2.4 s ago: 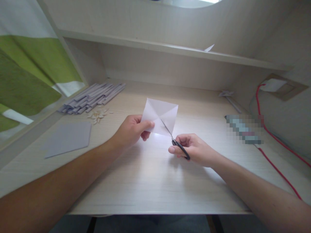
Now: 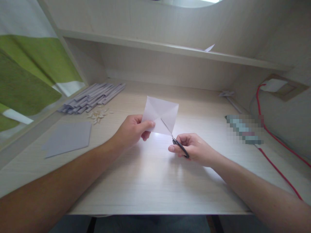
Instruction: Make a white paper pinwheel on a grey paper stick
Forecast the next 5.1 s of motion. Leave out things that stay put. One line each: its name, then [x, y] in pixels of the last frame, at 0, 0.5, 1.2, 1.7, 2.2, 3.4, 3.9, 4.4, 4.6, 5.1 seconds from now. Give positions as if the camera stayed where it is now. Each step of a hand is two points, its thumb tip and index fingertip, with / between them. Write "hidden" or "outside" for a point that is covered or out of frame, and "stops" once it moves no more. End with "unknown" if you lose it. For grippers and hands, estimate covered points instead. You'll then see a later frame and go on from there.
white creased paper square: [160, 116] [154, 109] [162, 129] [164, 129] [165, 137] [169, 125] [169, 123] [168, 124] [163, 118] [153, 110]
black-handled scissors: [175, 140] [175, 141] [194, 120] [184, 132] [185, 129] [194, 122] [194, 122] [192, 123] [189, 125] [180, 132]
left hand: [156, 124]/[148, 134] [150, 118]/[145, 126] [157, 132]/[153, 138] [157, 133]/[155, 137] [159, 136]/[157, 139] [163, 135]/[158, 143] [162, 131]/[159, 139] [164, 131]/[161, 138] [161, 127]/[158, 133] [154, 118]/[150, 123]
right hand: [168, 149]/[181, 153] [167, 149]/[181, 151] [180, 126]/[182, 125] [174, 142]/[178, 145] [174, 142]/[174, 142] [179, 131]/[182, 135] [178, 133]/[181, 135] [177, 134]/[181, 136] [177, 132]/[179, 138] [173, 141]/[173, 144]

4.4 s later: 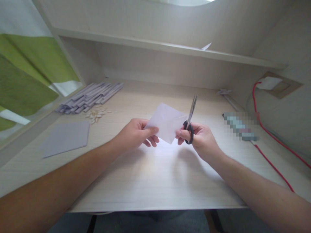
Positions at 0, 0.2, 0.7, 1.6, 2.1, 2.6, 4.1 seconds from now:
white creased paper square: [165, 122] [160, 117] [151, 108] [153, 106] [156, 108] [153, 110] [151, 112]
black-handled scissors: [190, 121] [186, 122] [178, 130] [174, 135] [175, 137] stops
left hand: [161, 129]/[159, 136] [159, 125]/[156, 131] [151, 116]/[148, 121] [150, 115]/[149, 119] [151, 117]/[149, 123] [152, 120]/[148, 125] [152, 120]/[148, 127]
right hand: [175, 131]/[179, 134] [175, 130]/[176, 135] [170, 139]/[171, 141] [168, 146]/[179, 151] [167, 147]/[181, 151] [168, 149]/[182, 153] [167, 149]/[181, 154]

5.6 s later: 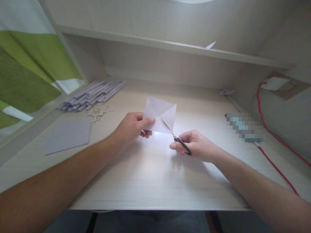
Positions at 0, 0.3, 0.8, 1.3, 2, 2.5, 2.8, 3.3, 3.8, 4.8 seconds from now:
white creased paper square: [159, 116] [158, 116] [158, 116] [158, 116] [154, 112] [156, 112] [157, 113] [171, 133] [166, 143] [158, 128]
black-handled scissors: [176, 138] [176, 138] [176, 138] [176, 138] [177, 138] [185, 130] [180, 134] [179, 132] stops
left hand: [158, 121]/[153, 127] [157, 121]/[153, 128] [157, 121]/[152, 127] [157, 121]/[152, 128] [154, 116]/[150, 122] [155, 118]/[152, 125] [158, 119]/[154, 126] [168, 135]/[167, 130] [169, 146]/[166, 144] [160, 129]/[163, 123]
right hand: [168, 147]/[184, 153] [168, 147]/[184, 154] [168, 147]/[184, 153] [168, 147]/[185, 153] [171, 149]/[185, 152] [182, 143]/[192, 145] [184, 133]/[185, 134] [175, 139]/[173, 139] [170, 142]/[171, 143] [179, 144]/[175, 142]

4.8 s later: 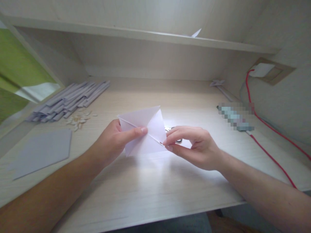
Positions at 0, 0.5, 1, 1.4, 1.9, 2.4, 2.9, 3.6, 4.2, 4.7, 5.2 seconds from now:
left hand: [148, 133]/[152, 124] [152, 134]/[148, 137] [152, 133]/[148, 136] [152, 134]/[148, 136] [152, 134]/[148, 135] [152, 135]/[149, 136] [152, 135]/[150, 134] stops
right hand: [170, 147]/[164, 147] [169, 144]/[165, 144] [167, 148]/[163, 147] [167, 145]/[164, 145] [166, 144]/[163, 144] [167, 144]/[165, 142] [167, 144]/[166, 141] [168, 142]/[168, 136] [168, 143]/[164, 141] stops

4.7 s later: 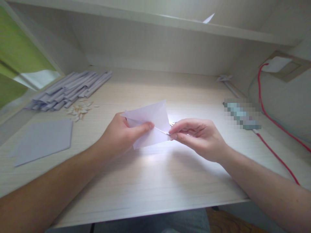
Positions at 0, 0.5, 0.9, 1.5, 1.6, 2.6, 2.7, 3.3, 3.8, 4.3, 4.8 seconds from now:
white creased paper square: [150, 125] [150, 126] [151, 126] [153, 127] [152, 127] [152, 126] [152, 126] [143, 116] [142, 113] [136, 108] [131, 104]
black-handled scissors: [173, 124] [173, 124] [173, 124] [173, 124] [173, 124] [173, 124] [173, 124] [178, 128] [177, 118] [177, 118] [178, 127]
left hand: [156, 124]/[154, 126] [157, 126]/[155, 125] [157, 127]/[154, 126] [158, 126]/[155, 127] [158, 126]/[155, 128] [158, 125]/[155, 128] [157, 125]/[154, 127] [149, 114]/[148, 114] [147, 112]/[146, 113] [142, 105]/[140, 98] [135, 100]/[130, 82]
right hand: [172, 136]/[169, 135] [172, 136]/[170, 135] [172, 136]/[172, 133] [172, 135]/[177, 131] [171, 135]/[177, 131] [172, 134]/[174, 131] [173, 133]/[175, 130] [182, 130]/[184, 131] [179, 122]/[180, 122] [173, 128]/[176, 129] [169, 140]/[179, 139]

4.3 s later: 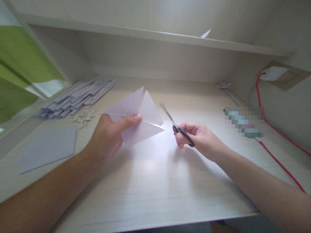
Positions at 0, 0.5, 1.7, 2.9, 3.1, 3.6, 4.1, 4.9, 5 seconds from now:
white creased paper square: [138, 118] [133, 114] [133, 115] [133, 114] [138, 117] [147, 132] [154, 152] [154, 138] [153, 131]
black-handled scissors: [177, 127] [178, 136] [176, 140] [175, 138] [176, 134] [174, 137] [177, 147] stops
left hand: [144, 115]/[142, 108] [138, 110]/[133, 93] [139, 112]/[136, 108] [138, 111]/[135, 108] [141, 115]/[140, 114] [151, 132]/[151, 132] [155, 152]/[158, 154] [153, 133]/[152, 132] [153, 130]/[151, 125]
right hand: [173, 137]/[177, 138] [170, 148]/[180, 148] [168, 152]/[183, 151] [169, 151]/[179, 149] [172, 144]/[181, 139] [179, 140]/[183, 141] [177, 131]/[176, 138] [173, 142]/[175, 145] [171, 140]/[173, 144]

